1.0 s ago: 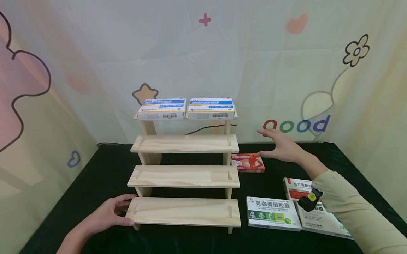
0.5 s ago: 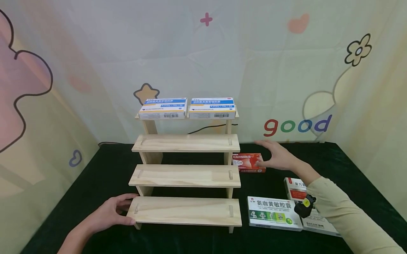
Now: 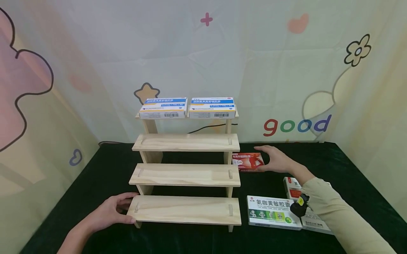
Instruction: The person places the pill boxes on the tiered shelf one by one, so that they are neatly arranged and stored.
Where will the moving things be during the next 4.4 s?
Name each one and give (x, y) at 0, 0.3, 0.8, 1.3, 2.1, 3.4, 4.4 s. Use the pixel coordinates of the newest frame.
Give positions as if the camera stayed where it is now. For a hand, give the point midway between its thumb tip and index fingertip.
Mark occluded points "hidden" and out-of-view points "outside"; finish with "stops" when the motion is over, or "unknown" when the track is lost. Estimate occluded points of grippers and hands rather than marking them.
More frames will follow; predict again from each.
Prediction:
red pill box: (249, 162) (248, 161) (248, 161) (248, 162) (249, 162) (261, 159) (264, 155)
right hand: (254, 156) (254, 156) (255, 157) (255, 158) (256, 159) (267, 156) (272, 154)

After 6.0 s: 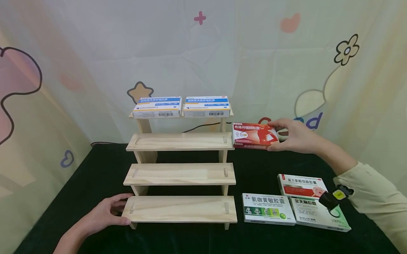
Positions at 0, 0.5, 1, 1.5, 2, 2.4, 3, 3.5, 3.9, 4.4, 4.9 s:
red pill box: (256, 135) (240, 138) (219, 138) (205, 139) (191, 140) (181, 140) (174, 140) (165, 140) (161, 139) (156, 139) (153, 139)
right hand: (265, 135) (251, 137) (233, 138) (218, 140) (206, 138) (198, 138) (190, 139) (182, 139) (178, 138) (172, 137) (170, 138)

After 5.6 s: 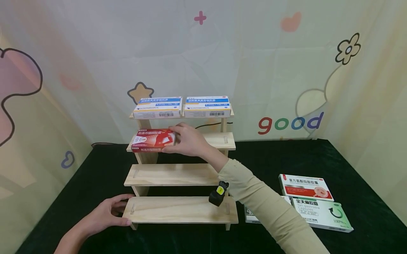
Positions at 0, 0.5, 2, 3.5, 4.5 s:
right hand: (170, 138) (174, 137) (222, 142) (290, 161) (304, 176)

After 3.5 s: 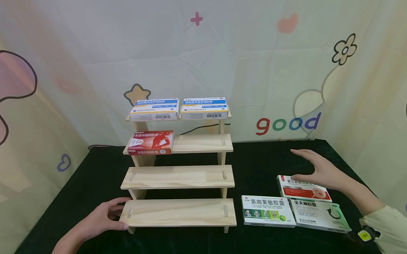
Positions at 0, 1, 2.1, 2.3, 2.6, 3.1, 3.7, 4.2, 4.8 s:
white and red pill box: (304, 189) (304, 189) (305, 189) (306, 188) (306, 189) (303, 187) (300, 180) (293, 174) (282, 164)
right hand: (288, 162) (302, 176) (302, 183) (303, 182) (305, 179) (307, 173) (307, 167) (301, 161) (291, 152)

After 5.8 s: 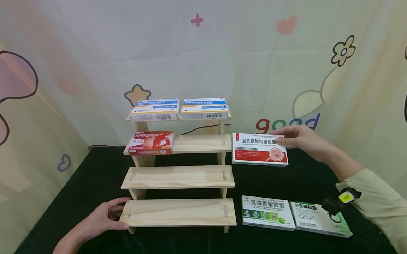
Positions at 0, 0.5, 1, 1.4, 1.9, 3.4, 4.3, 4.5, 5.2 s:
white and red pill box: (259, 149) (247, 146) (230, 143) (217, 142) (208, 143) (204, 143) stops
right hand: (270, 137) (258, 134) (243, 131) (232, 130) (223, 131) (219, 133) (219, 131) (221, 131) (233, 132)

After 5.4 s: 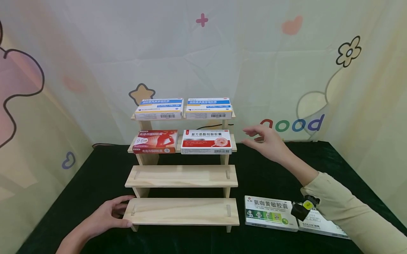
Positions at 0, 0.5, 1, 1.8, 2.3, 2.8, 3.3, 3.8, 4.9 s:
right hand: (242, 135) (253, 143) (260, 157) (273, 185) (276, 201) (277, 209) (277, 209) (278, 206) (274, 202)

